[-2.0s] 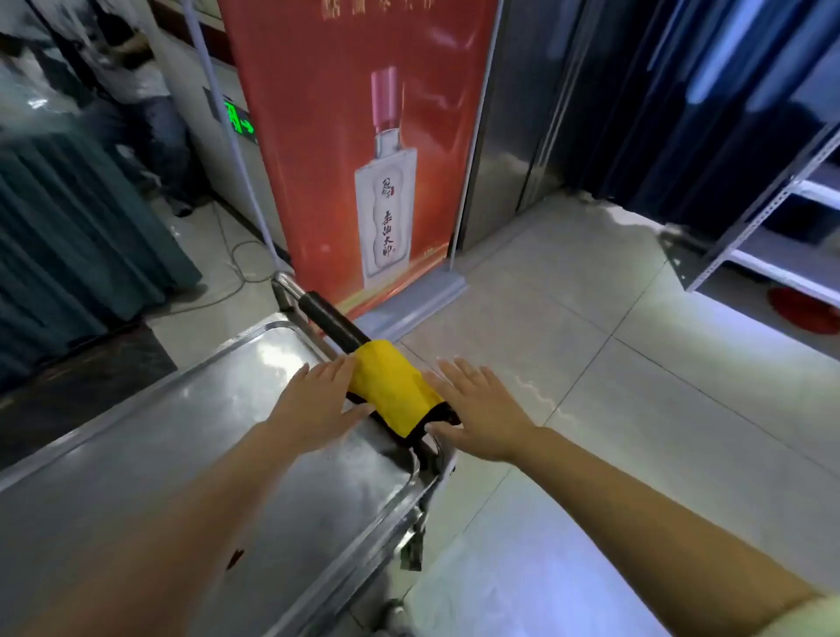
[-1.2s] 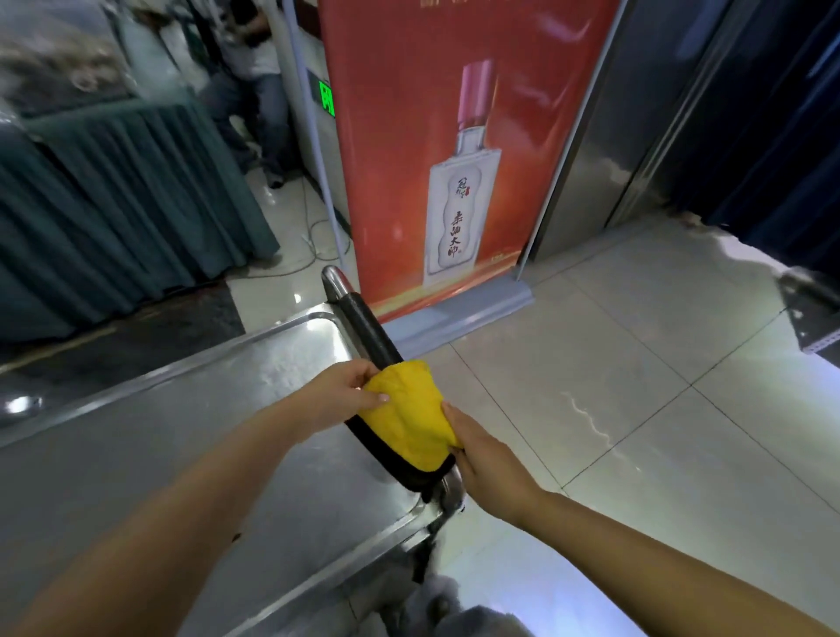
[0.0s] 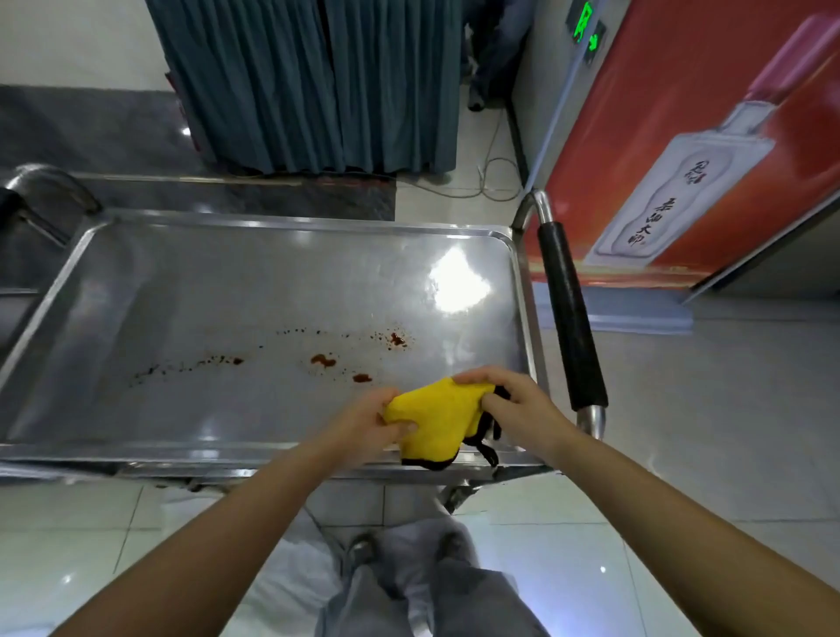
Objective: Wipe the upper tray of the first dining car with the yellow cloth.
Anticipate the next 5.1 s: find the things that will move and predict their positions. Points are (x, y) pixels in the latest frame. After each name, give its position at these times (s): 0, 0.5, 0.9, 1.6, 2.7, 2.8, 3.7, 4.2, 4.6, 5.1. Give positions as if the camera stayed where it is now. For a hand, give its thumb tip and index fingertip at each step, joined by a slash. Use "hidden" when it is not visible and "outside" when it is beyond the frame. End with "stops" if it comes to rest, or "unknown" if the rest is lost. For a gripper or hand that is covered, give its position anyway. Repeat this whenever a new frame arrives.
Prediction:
yellow cloth with black trim: (440, 419) (442, 400) (438, 375) (448, 372) (426, 347) (418, 375) (365, 388) (357, 299) (353, 245) (347, 306)
left hand: (414, 428)/(402, 422) (406, 418)/(389, 370) (346, 438)/(291, 415) (374, 431)/(287, 406) (368, 425)/(286, 402) (363, 431)/(286, 405) (295, 425)/(232, 388) (297, 421)/(235, 387) (302, 420)/(239, 389) (305, 423)/(238, 387)
right hand: (485, 393)/(457, 380) (424, 446)/(416, 408) (407, 424)/(411, 378) (416, 422)/(421, 374) (398, 406)/(398, 357) (392, 445)/(389, 388) (337, 445)/(338, 393) (322, 340)/(331, 304) (321, 278)/(329, 249) (317, 354)/(326, 316)

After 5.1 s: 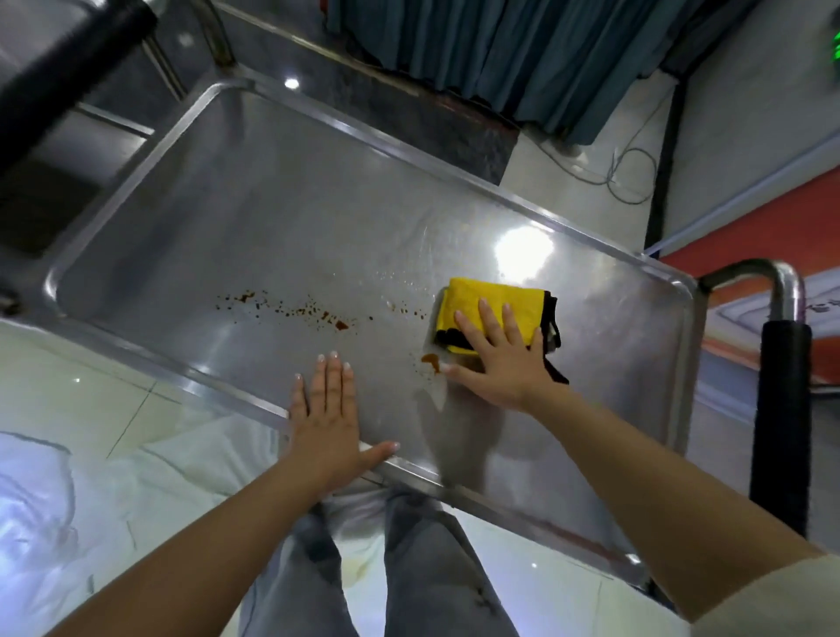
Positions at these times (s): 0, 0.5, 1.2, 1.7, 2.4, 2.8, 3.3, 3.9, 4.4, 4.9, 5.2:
yellow cloth with black trim: (495, 317) (451, 355) (415, 332) (442, 203) (353, 353) (338, 332) (307, 311) (357, 149) (293, 255) (258, 259) (197, 305)
left hand: (401, 435)/(337, 359) (320, 458)/(313, 384) (272, 391)/(221, 328) (276, 387)/(222, 331) (263, 392)/(219, 328) (168, 370)/(143, 300) (166, 354)/(133, 260) (185, 346)/(146, 261) (183, 335)/(147, 248) (114, 318)/(137, 253) (137, 322)/(124, 222)
right hand: (445, 366)/(457, 311) (384, 379)/(419, 332) (361, 378)/(381, 321) (385, 229)/(408, 196) (289, 428)/(318, 354) (259, 371)/(310, 312) (251, 360)/(280, 303) (300, 175)/(330, 145) (229, 309)/(266, 255) (176, 282)/(234, 242) (111, 364)/(171, 301)

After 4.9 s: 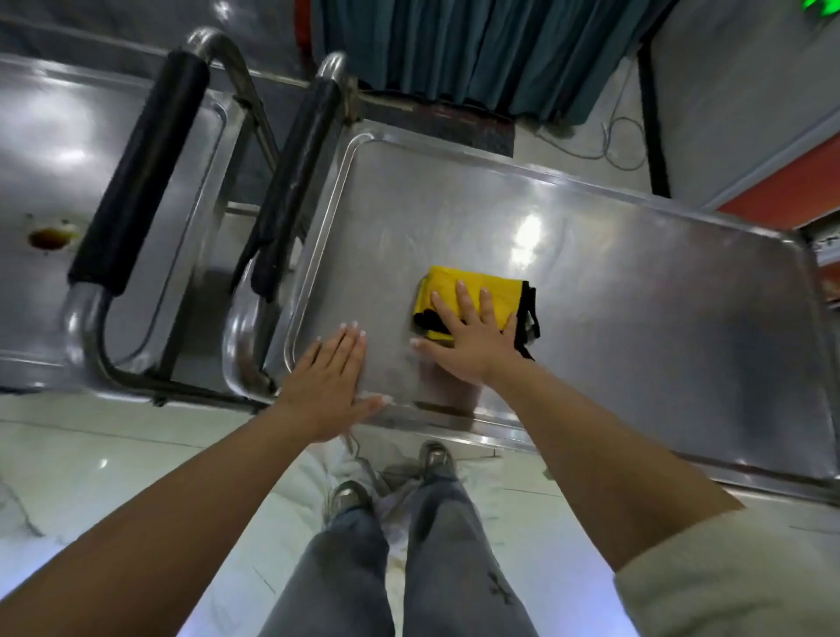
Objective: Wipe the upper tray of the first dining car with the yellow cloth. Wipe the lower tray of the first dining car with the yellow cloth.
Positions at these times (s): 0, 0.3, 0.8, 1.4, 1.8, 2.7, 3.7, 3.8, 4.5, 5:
yellow cloth with black trim: (474, 305) (457, 360) (429, 242) (420, 165) (416, 286) (512, 385) (689, 432) (684, 430) (677, 547) (626, 494)
left hand: (392, 389)/(358, 325) (385, 388)/(337, 300) (385, 383)/(335, 301) (388, 377)/(337, 291) (392, 384)/(327, 295) (384, 410)/(333, 324) (550, 461)/(513, 397) (561, 477)/(514, 412) (535, 556)/(527, 490) (523, 495)/(516, 449)
right hand: (413, 343)/(432, 294) (407, 431)/(417, 362) (389, 291)/(392, 247) (379, 214)/(382, 173) (383, 349)/(378, 301) (475, 412)/(480, 372) (656, 453)/(674, 403) (641, 450)/(661, 395) (700, 580)/(684, 525) (632, 519)/(627, 476)

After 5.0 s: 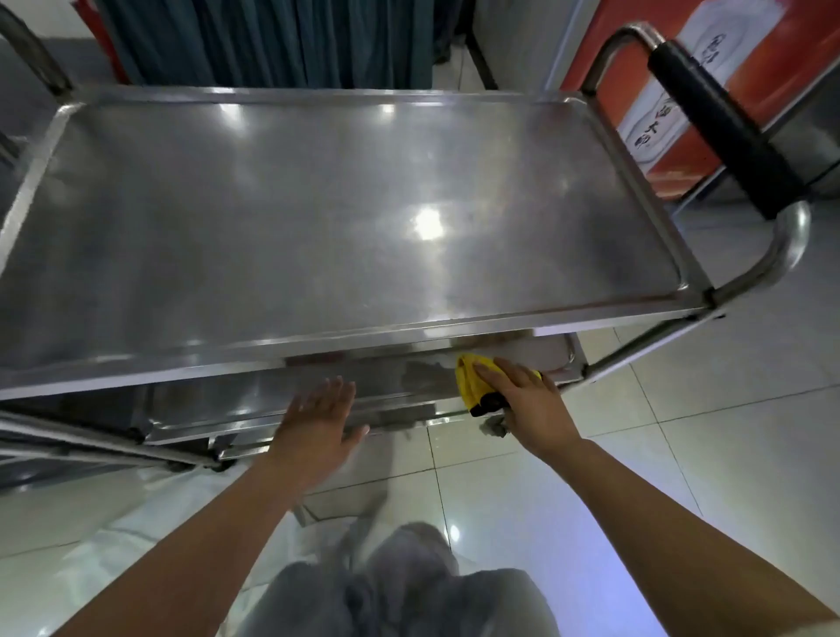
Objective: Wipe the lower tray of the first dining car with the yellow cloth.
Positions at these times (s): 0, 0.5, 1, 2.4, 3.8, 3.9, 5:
yellow cloth with black trim: (486, 382) (468, 373) (494, 351) (477, 300) (458, 331) (455, 344) (405, 352)
left hand: (363, 418)/(351, 374) (410, 376)/(394, 343) (420, 368)/(404, 337) (424, 386)/(413, 348) (415, 389)/(393, 351) (395, 397)/(373, 354) (321, 398)/(295, 354)
right hand: (502, 408)/(479, 361) (449, 390)/(449, 355) (481, 359)/(483, 334) (464, 309)/(463, 289) (443, 337)/(438, 314) (445, 353)/(436, 331) (395, 363)/(389, 336)

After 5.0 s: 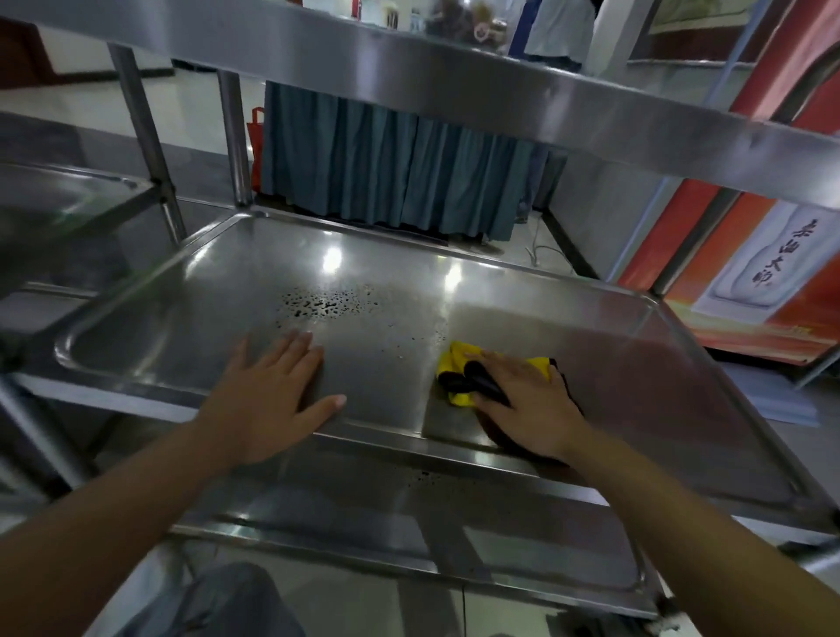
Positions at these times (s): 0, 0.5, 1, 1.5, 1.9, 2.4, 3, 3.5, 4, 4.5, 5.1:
yellow cloth with black trim: (492, 376) (449, 343) (438, 343) (322, 331) (303, 335) (340, 324) (272, 311) (344, 317) (345, 328) (451, 353) (472, 363)
left hand: (340, 394)/(321, 335) (350, 369)/(325, 315) (251, 369)/(227, 309) (240, 372)/(203, 293) (221, 371)/(180, 293) (216, 363)/(188, 302) (218, 358)/(169, 307) (209, 358)/(164, 329) (231, 356)/(205, 320) (353, 379)/(331, 339) (379, 392)/(352, 340)
right hand: (472, 390)/(470, 348) (422, 355)/(420, 318) (409, 351)/(411, 314) (303, 351)/(306, 304) (276, 353)/(273, 311) (324, 338)/(320, 303) (239, 321)/(240, 286) (323, 331)/(321, 294) (323, 345)/(316, 304) (434, 364)/(434, 326) (468, 387)/(453, 341)

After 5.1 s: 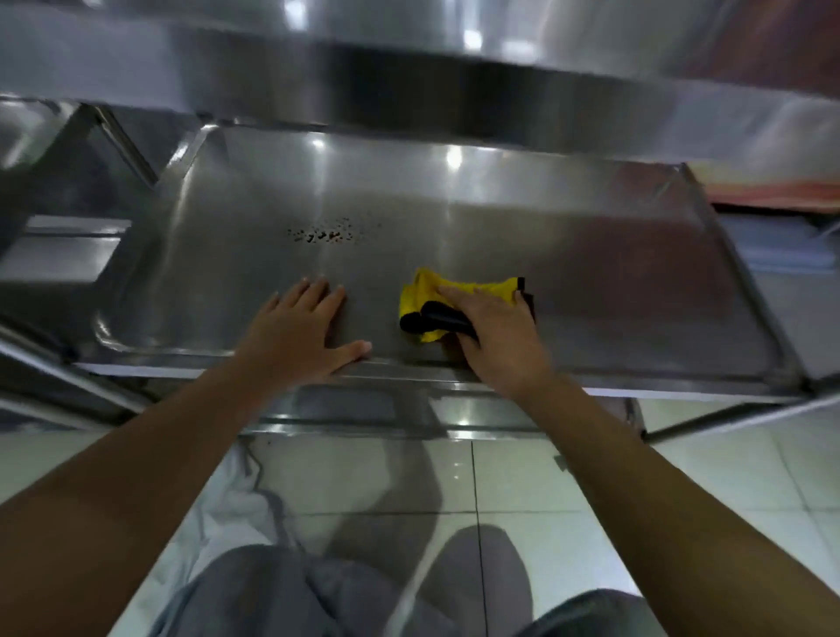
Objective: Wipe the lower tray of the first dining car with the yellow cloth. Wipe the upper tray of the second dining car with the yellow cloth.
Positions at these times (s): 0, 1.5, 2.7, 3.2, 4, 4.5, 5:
yellow cloth with black trim: (462, 305) hidden outside outside outside outside outside

